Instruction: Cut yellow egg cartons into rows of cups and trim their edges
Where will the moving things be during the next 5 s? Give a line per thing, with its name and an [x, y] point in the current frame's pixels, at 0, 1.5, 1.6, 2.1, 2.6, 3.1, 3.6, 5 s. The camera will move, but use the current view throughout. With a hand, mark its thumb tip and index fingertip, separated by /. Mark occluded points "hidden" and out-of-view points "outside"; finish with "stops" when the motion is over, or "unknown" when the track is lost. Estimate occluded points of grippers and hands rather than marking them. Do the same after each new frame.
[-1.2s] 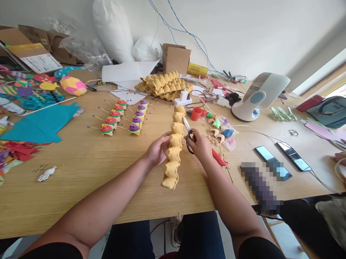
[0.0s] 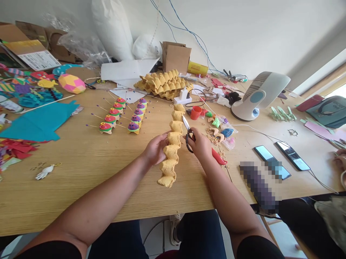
left hand: [168, 135]/[173, 129] [173, 138]/[177, 131] stops

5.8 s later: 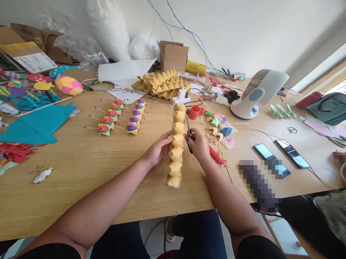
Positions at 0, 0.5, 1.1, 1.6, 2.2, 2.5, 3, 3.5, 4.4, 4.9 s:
yellow egg carton strip: [177, 145] [177, 146] [178, 146] [178, 149] [173, 167] [165, 167] [166, 162] stops
black-handled scissors: [189, 132] [189, 132] [191, 132] [196, 131] [187, 136] [183, 138] [179, 139] [180, 137] stops
left hand: [172, 139]/[176, 131] [173, 139]/[177, 131] [174, 140]/[177, 132] [174, 140]/[179, 135] [172, 135]/[176, 131] [169, 132]/[172, 132] [164, 129]/[168, 132] stops
right hand: [185, 135]/[186, 133] [186, 136]/[187, 132] [187, 134]/[188, 133] [188, 129]/[191, 128] [180, 139]/[182, 135] [176, 141]/[179, 137] [177, 143]/[179, 137] [179, 140]/[181, 137] stops

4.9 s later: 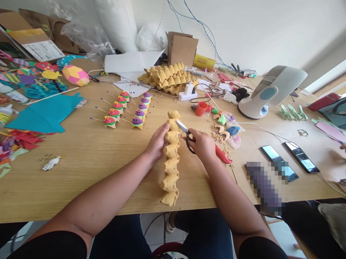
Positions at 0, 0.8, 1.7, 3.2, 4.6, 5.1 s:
yellow egg carton strip: [171, 158] [169, 157] [171, 157] [171, 158] [159, 159] [154, 160]
black-handled scissors: [187, 133] [187, 135] [179, 142] [185, 139] [187, 136] [187, 134]
left hand: [170, 123]/[173, 127] [166, 121]/[171, 125] [172, 125]/[168, 121] [169, 124]/[170, 122] [164, 124]/[168, 127] [163, 125]/[170, 123]
right hand: [186, 137]/[186, 134] [184, 138]/[184, 136] [175, 143]/[177, 146] [177, 140]/[180, 142] [189, 133]/[181, 140] [184, 137]/[186, 134]

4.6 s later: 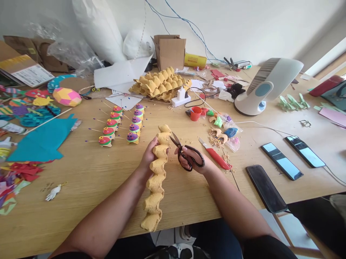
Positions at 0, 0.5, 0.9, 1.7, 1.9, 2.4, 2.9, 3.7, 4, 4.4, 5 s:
yellow egg carton strip: [157, 174] [152, 175] [145, 172] [146, 173] [148, 173] [157, 173] [153, 176] [154, 178] stops
left hand: [158, 137]/[162, 139] [158, 137]/[164, 135] [158, 137]/[167, 137] [159, 138]/[167, 135] [158, 137]/[166, 135] [156, 135]/[162, 138] [162, 137]/[167, 140] [163, 138]/[168, 143] [164, 139]/[169, 144] [164, 140]/[169, 142] [165, 140]/[168, 138]
right hand: [182, 147]/[176, 153] [180, 148]/[181, 144] [179, 150]/[180, 143] [181, 150]/[181, 144] [182, 149]/[183, 145] [176, 151]/[179, 150] [179, 148]/[181, 143] [177, 151]/[179, 149] [176, 151]/[179, 151] stops

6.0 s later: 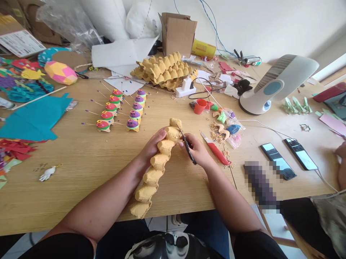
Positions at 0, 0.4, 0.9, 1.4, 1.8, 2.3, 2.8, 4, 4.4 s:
yellow egg carton strip: [156, 168] [156, 168] [152, 168] [152, 169] [157, 141] [160, 130] [153, 136] [142, 142] [141, 141]
black-handled scissors: [185, 142] [186, 142] [187, 141] [192, 143] [201, 130] [200, 131] [192, 138] stops
left hand: [168, 131]/[171, 131] [168, 130]/[172, 133] [164, 129]/[172, 136] [164, 131]/[173, 138] [169, 131]/[177, 130] [168, 137]/[173, 134] [160, 129]/[173, 128] [165, 134]/[162, 130] [166, 134]/[162, 128]
right hand: [177, 144]/[180, 143] [178, 144]/[181, 143] [180, 145]/[183, 144] [185, 147]/[187, 146] [197, 133]/[193, 135] [195, 134]/[193, 134] [184, 144]/[186, 141] [182, 141]/[187, 143] [183, 141]/[187, 143]

